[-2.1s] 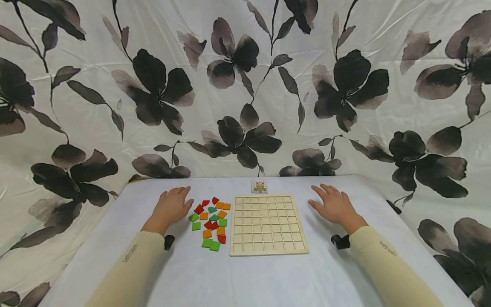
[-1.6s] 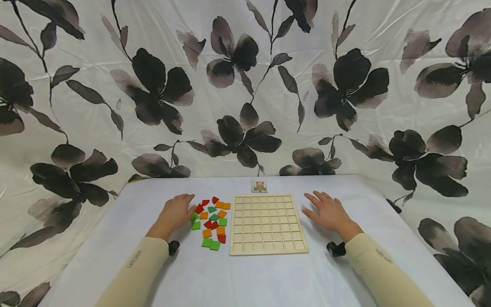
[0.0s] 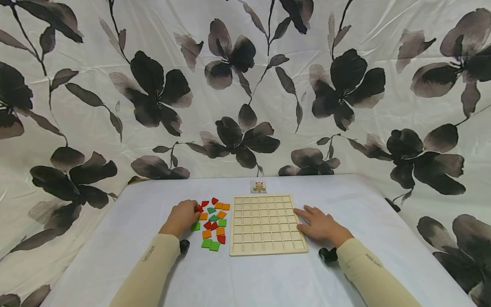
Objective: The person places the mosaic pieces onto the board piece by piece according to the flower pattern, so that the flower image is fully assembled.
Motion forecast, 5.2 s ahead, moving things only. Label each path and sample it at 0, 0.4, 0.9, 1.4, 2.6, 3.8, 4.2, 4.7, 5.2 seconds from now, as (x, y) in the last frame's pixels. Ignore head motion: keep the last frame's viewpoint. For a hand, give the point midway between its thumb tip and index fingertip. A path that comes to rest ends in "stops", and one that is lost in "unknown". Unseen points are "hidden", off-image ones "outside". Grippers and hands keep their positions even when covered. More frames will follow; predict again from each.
red quarter-circle tile: (199, 210) (199, 209) (198, 209) (197, 207) (225, 200) (251, 200) (255, 203) hidden hidden
left hand: (194, 213) (192, 212) (191, 213) (194, 206) (221, 199) (246, 200) (249, 203) (253, 208) (250, 207)

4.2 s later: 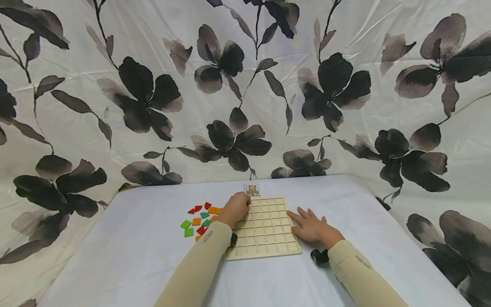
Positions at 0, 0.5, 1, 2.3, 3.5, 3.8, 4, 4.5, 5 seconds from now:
red quarter-circle tile: (198, 208) (198, 208) (198, 208) hidden (198, 207) (199, 207) (202, 204) (219, 201) (236, 203)
left hand: (243, 206) (247, 211) (243, 210) (205, 205) (193, 208) (194, 208) (196, 204) (213, 201) (232, 204)

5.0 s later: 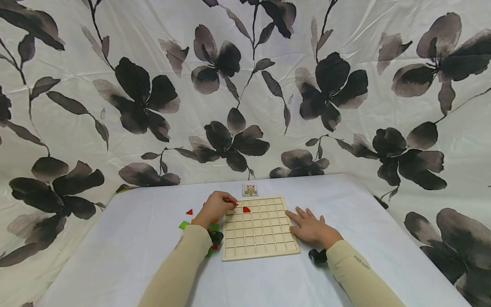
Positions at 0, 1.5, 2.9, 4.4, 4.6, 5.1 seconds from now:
red quarter-circle tile: (234, 204) (259, 202) (264, 207) stops
left hand: (230, 204) (253, 198) (257, 208) (193, 207) (190, 209) (183, 214)

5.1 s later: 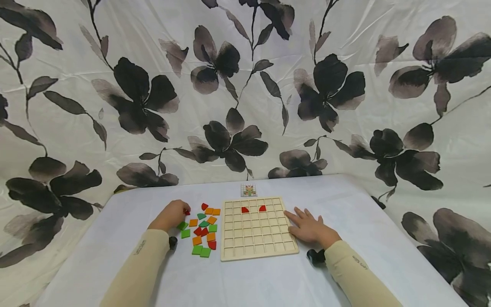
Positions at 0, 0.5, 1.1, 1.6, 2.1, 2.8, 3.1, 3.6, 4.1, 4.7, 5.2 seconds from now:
red triangle tile: (188, 212) (188, 213) (189, 211) (193, 208) (211, 200) (234, 200) (245, 202) (251, 205) stops
left hand: (181, 214) (181, 215) (184, 214) (190, 212) (207, 201) (229, 201) (239, 203) (246, 206) stops

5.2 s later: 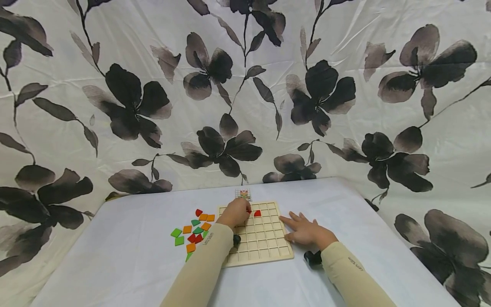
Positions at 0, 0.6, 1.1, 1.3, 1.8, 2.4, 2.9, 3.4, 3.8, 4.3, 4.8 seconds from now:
orange square tile: (203, 217) (203, 217) (203, 217) (203, 217) (203, 216) (203, 215) (204, 216) (216, 212) (231, 215) (245, 217) (249, 220)
left hand: (243, 212) (243, 213) (242, 211) (236, 208) (211, 207) (198, 216) (199, 217) (213, 213) (227, 214) (240, 216) (244, 218)

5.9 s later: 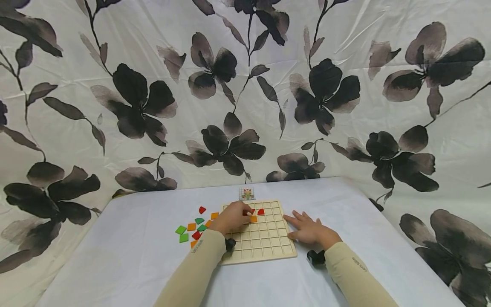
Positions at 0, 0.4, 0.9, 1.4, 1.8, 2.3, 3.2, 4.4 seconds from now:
orange square tile: (215, 215) (215, 215) (215, 215) (215, 215) (215, 216) (215, 215) (224, 212) (244, 219)
left hand: (245, 214) (232, 208) (217, 209) (210, 214) (209, 216) (209, 215) (221, 211) (239, 218)

